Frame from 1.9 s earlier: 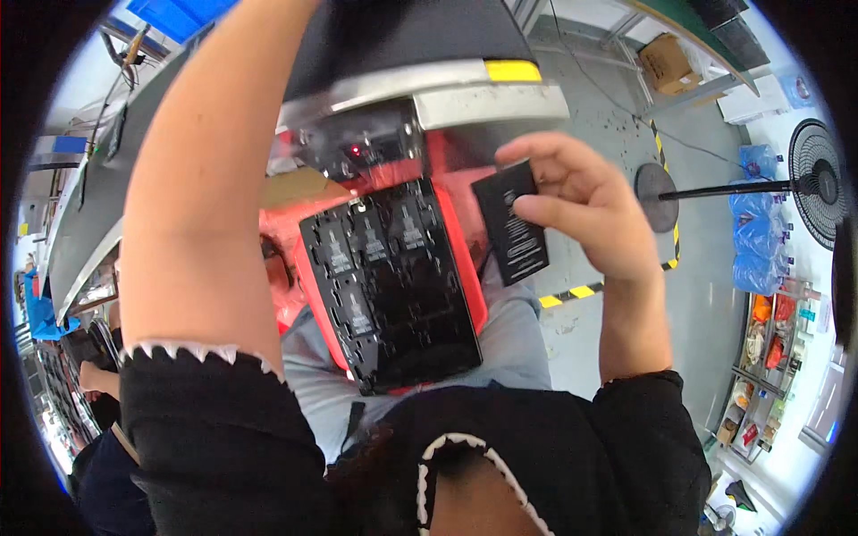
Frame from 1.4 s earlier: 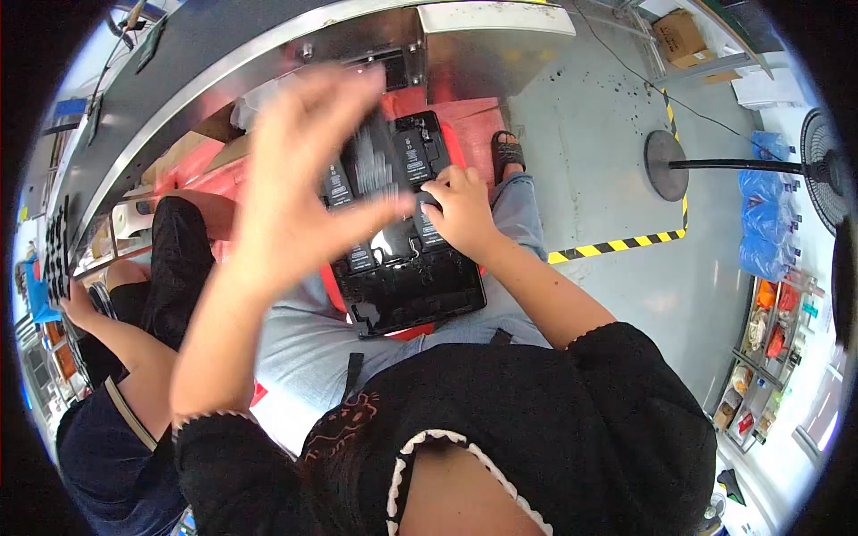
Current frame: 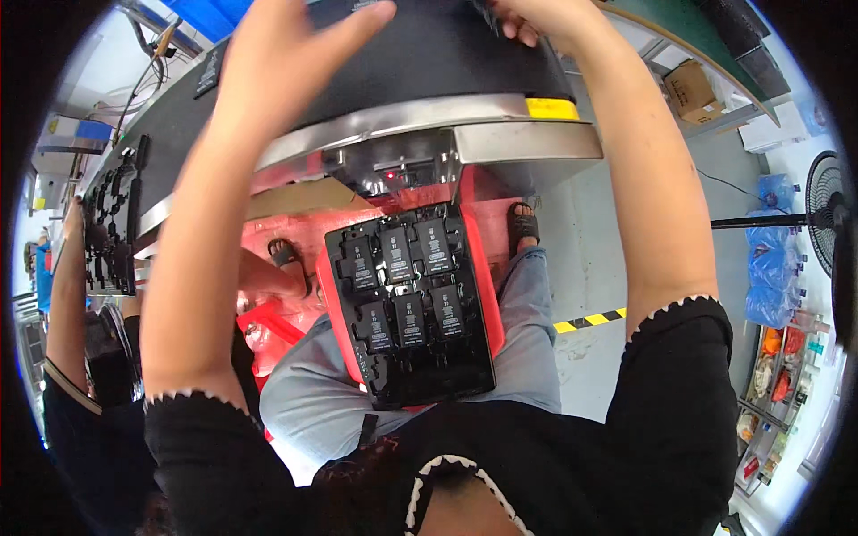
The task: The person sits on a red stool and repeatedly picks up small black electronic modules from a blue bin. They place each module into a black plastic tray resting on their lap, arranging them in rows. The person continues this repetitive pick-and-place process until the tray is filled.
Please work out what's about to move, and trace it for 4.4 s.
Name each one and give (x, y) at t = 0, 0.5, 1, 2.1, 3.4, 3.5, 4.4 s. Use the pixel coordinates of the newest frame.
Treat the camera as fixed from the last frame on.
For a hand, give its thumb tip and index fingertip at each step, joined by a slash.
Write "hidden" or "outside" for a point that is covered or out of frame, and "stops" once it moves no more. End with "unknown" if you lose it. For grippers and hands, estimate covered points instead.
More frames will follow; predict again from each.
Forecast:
black battery module: (489, 13) (447, 242) (423, 363) (421, 385) (421, 385) (421, 385) hidden
black plastic tray: hidden hidden hidden hidden (471, 172) (507, 228) (427, 285)
left hand: (370, 32)/outside (465, 13)/outside unknown

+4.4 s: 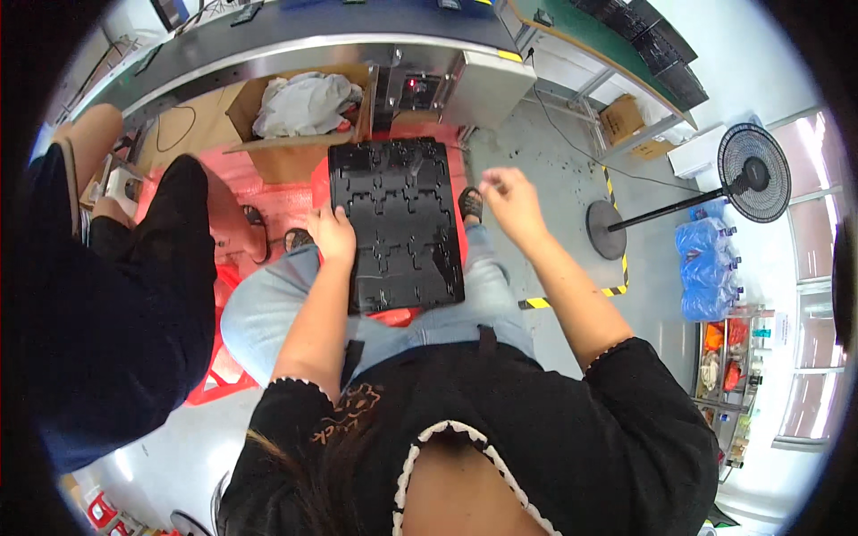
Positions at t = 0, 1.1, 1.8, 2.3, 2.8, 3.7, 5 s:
black battery module: (449, 4) (426, 195) (389, 169) stops
black battery module: (247, 13) (247, 13) (247, 13) (493, 22) (424, 153) (420, 165) (420, 165)
black battery module: (147, 60) (147, 60) (147, 60) (147, 60) (386, 8) (357, 214) (366, 214)
black battery module: hidden hidden (228, 10) (228, 10) (228, 10) hidden (456, 95)
left hand: (338, 209)/(327, 199) (467, 22)/outside (361, 196)/(359, 152) (357, 206)/(361, 171) outside (363, 226)/(351, 185) (353, 151)/(361, 137)
right hand: (482, 186)/(486, 176) (417, 179)/(414, 163) (428, 122)/(419, 119) (473, 10)/(482, 7) (420, 153)/(424, 146) (422, 182)/(442, 165) (451, 97)/(450, 87)

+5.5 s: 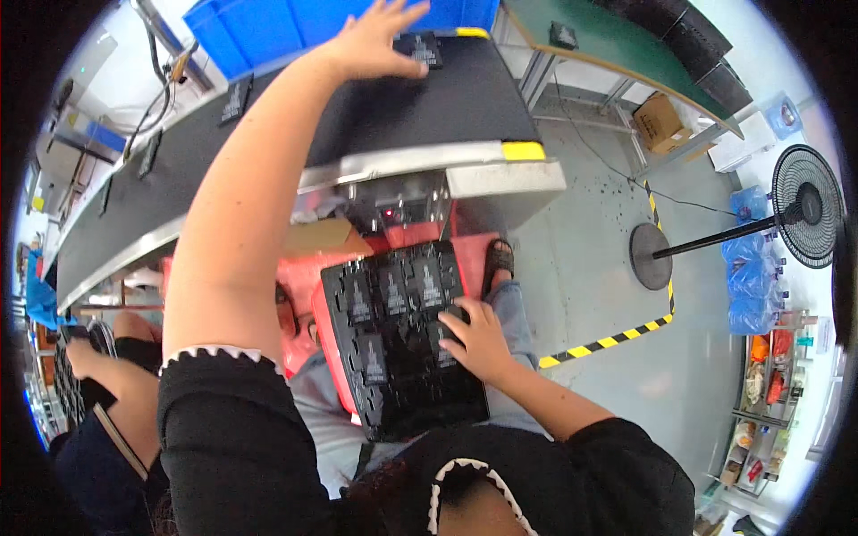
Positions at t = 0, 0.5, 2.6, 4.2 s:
black battery module: (236, 99) hidden (464, 388) (455, 390)
black battery module: (149, 154) hidden hidden (385, 408)
black battery module: (105, 196) hidden hidden (552, 237)
left hand: (418, 65)/(420, 12) (446, 152)/(444, 54) unknown
right hand: (445, 344)/(444, 316) (489, 332)/(493, 303) (468, 377)/(464, 366) (561, 134)/(573, 113)

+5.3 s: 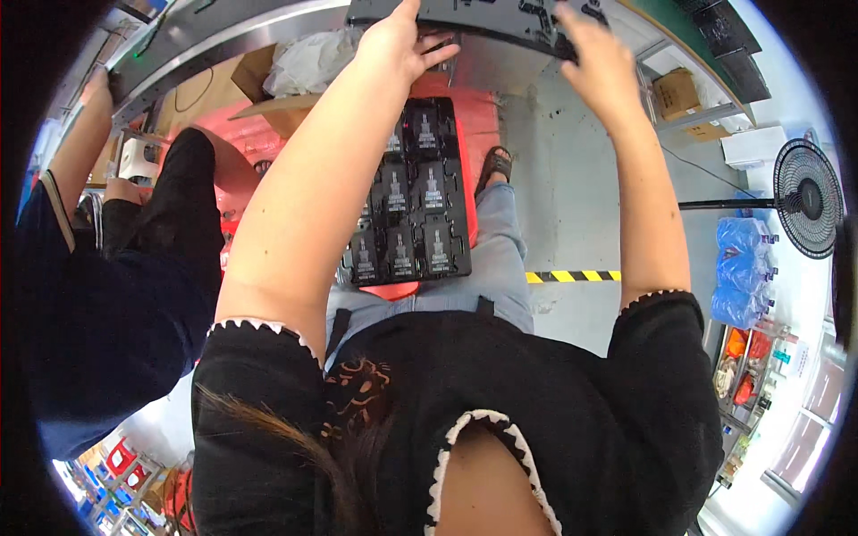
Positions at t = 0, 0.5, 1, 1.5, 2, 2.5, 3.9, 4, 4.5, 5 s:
black plastic tray: (483, 16) (340, 204) (394, 195) (388, 188) stops
black battery module: hidden hidden outside outside (513, 3) (385, 124) hidden hidden hidden hidden
black battery module: hidden outside outside outside outside (351, 144) hidden hidden (342, 133) (342, 133)
black battery module: hidden outside outside outside outside outside (424, 138) (423, 136) (412, 123) (412, 123)
black battery module: hidden hidden (154, 36) (154, 36) (154, 36) (154, 36) (154, 36) (154, 36) (154, 36) (534, 33)
left hand: outside/(422, 4) (243, 137)/(266, 146) (321, 176)/(322, 176) outside outside (351, 168)/(356, 137) (397, 151)/(394, 114) (393, 151)/(390, 112) (410, 151)/(415, 131) outside
right hand: (569, 58)/(560, 13) (413, 175)/(422, 158) (437, 171)/(455, 176) outside outside (382, 128)/(395, 109) (418, 134)/(439, 121) (413, 133)/(435, 115) outside outside

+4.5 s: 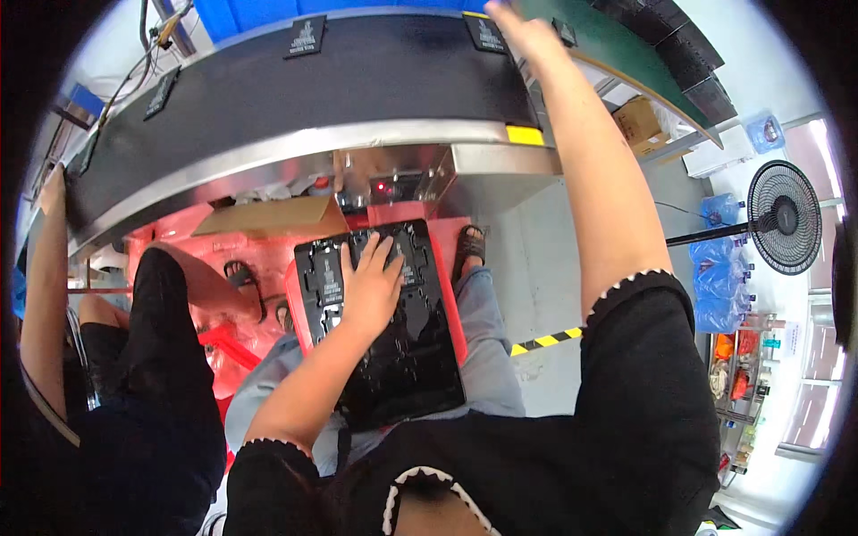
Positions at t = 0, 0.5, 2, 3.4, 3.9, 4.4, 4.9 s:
black battery module: (484, 33) (510, 127) (381, 332) stops
black battery module: (161, 94) hidden (399, 36) (423, 319) (418, 325) stops
black battery module: (87, 151) (87, 151) (87, 151) (363, 396) (360, 391) (362, 398) (362, 398)
black battery module: hidden hidden (133, 117) (133, 117) (133, 117) (441, 51) (443, 366)
black battery module: hidden hidden (77, 171) (77, 171) (77, 171) (198, 182) (454, 240)
left hand: (396, 279)/(400, 257) (389, 51)/(389, 2) (248, 67)/(236, 28) (372, 415)/(368, 376) (374, 412)/(375, 383) (295, 50)/outside (396, 256)/(420, 166)
right hand: (481, 8)/(519, 30) (533, 112)/(514, 107) (375, 9)/(387, 24) (426, 313)/(424, 290) (421, 9)/(439, 10) (414, 27)/(420, 7) (440, 355)/(435, 339)

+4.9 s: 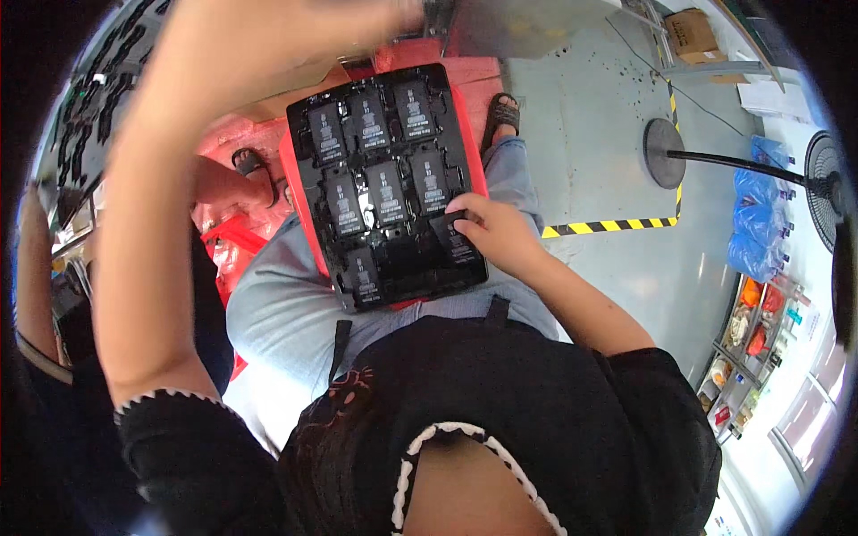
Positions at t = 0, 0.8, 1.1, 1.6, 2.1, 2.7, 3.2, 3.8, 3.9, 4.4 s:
black battery module: (456, 237) (446, 245) (436, 271) (436, 271) hidden hidden hidden hidden hidden hidden
black battery module: (426, 13) (397, 278) (396, 277) (379, 339) hidden hidden hidden hidden hidden hidden
black plastic tray: hidden hidden hidden (293, 110) (370, 209) (373, 198) (379, 192) stops
black battery module: hidden hidden hidden hidden hidden hidden hidden (251, 85) (293, 140) (308, 143)
left hand: (367, 84)/outside (407, 283)/(404, 233) (406, 282)/(406, 239) (229, 247)/(249, 197) (289, 220)/(290, 209) (295, 210)/(285, 201) unknown
right hand: (452, 224)/(445, 204) (447, 217)/(448, 202) (458, 196)/(459, 167) (336, 250)/(291, 206) (415, 229)/(415, 195) (370, 174)/(356, 131) unknown

